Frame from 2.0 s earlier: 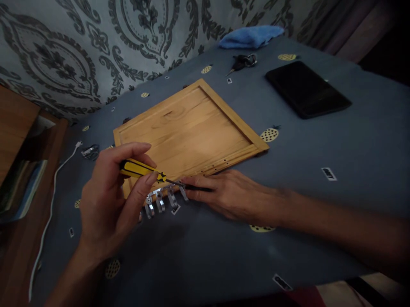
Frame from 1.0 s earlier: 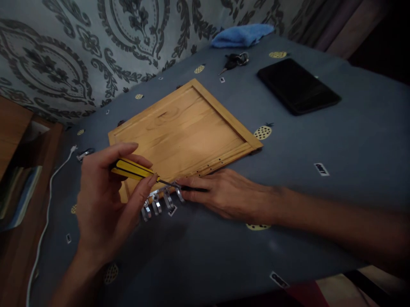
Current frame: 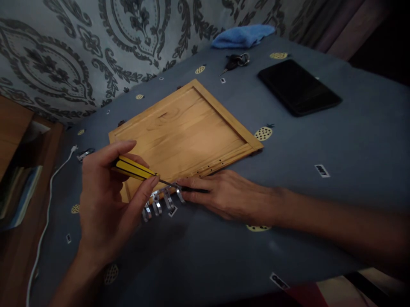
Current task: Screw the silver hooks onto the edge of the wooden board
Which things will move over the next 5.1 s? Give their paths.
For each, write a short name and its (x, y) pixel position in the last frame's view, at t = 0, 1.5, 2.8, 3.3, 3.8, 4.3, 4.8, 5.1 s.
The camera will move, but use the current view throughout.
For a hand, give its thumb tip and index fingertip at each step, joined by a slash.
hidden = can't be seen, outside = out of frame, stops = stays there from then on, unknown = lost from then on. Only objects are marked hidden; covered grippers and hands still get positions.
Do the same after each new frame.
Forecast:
left hand: (154, 176)/(136, 139) (154, 183)/(137, 146) (157, 185)/(140, 147) (154, 180)/(137, 140) (155, 178)/(136, 141) (152, 180)/(131, 140) (160, 182)/(143, 144) (159, 177)/(143, 141)

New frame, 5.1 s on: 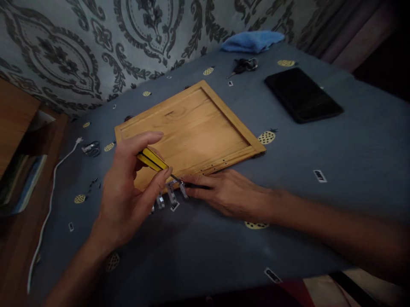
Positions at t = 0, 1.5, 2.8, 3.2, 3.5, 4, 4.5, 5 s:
yellow and black screwdriver: (158, 165) (154, 164) (147, 165) (155, 167) (159, 169) (153, 165) (154, 167) (159, 169)
left hand: (167, 171)/(159, 135) (161, 171)/(155, 136) (158, 170)/(149, 130) (162, 173)/(156, 135) (167, 174)/(165, 138) (161, 170)/(153, 130) (161, 173)/(152, 136) (168, 174)/(157, 139)

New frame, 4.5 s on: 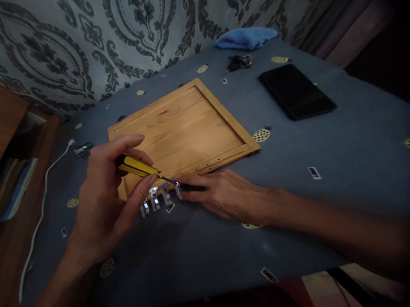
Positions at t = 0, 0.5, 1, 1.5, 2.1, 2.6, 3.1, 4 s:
left hand: (153, 175)/(140, 137) (159, 175)/(145, 140) (165, 176)/(147, 144) (166, 180)/(152, 145) (165, 175)/(154, 161) (160, 175)/(147, 145) (159, 175)/(150, 148) (157, 178)/(154, 151)

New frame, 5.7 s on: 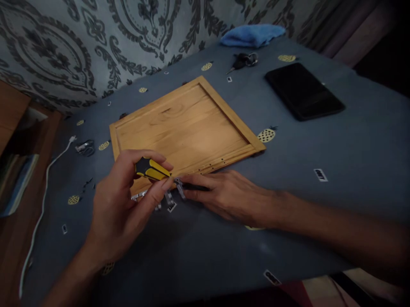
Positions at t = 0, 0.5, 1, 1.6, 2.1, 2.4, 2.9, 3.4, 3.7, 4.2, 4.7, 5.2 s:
yellow and black screwdriver: (157, 171) (154, 167) (149, 168) (153, 170) (153, 167) (150, 168) (145, 166) (151, 167) (149, 172) (150, 170) (148, 170) (140, 165)
left hand: (165, 176)/(163, 161) (159, 176)/(153, 133) (157, 173)/(144, 131) (161, 176)/(155, 142) (157, 174)/(151, 133) (157, 175)/(141, 131) (152, 172)/(138, 129) (156, 177)/(149, 135) (162, 174)/(160, 138) (162, 171)/(154, 146) (161, 172)/(151, 138) (156, 169)/(140, 132)

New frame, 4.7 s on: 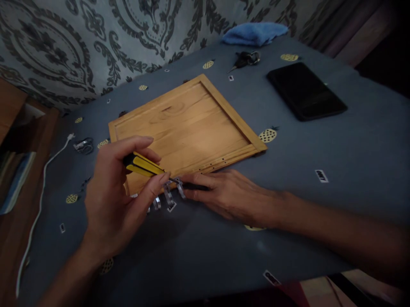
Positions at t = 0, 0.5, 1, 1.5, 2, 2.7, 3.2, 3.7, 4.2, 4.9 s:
yellow and black screwdriver: (149, 169) (141, 164) (148, 166) (153, 167) (153, 166) (151, 171) (151, 168) (146, 165) (151, 166) (153, 166)
left hand: (162, 172)/(153, 137) (157, 169)/(142, 130) (161, 171)/(152, 133) (161, 175)/(156, 138) (158, 170)/(150, 136) (162, 173)/(154, 137) (164, 172)/(155, 140) (159, 171)/(147, 131) (159, 173)/(153, 135) (162, 171)/(153, 132)

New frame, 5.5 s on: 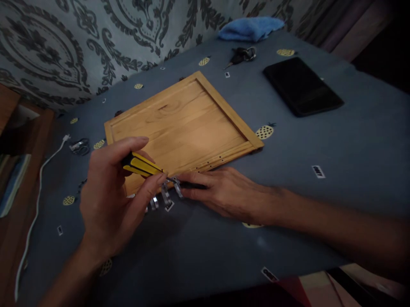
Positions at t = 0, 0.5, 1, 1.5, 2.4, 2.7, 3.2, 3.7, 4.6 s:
yellow and black screwdriver: (148, 168) (148, 170) (150, 170) (150, 169) (138, 169) (147, 169) (150, 170) stops
left hand: (158, 173)/(145, 135) (157, 174)/(146, 134) (159, 175)/(149, 138) (160, 176)/(145, 137) (149, 173)/(128, 131) (156, 176)/(138, 138) (158, 174)/(147, 139) (159, 177)/(142, 137) (158, 178)/(153, 141)

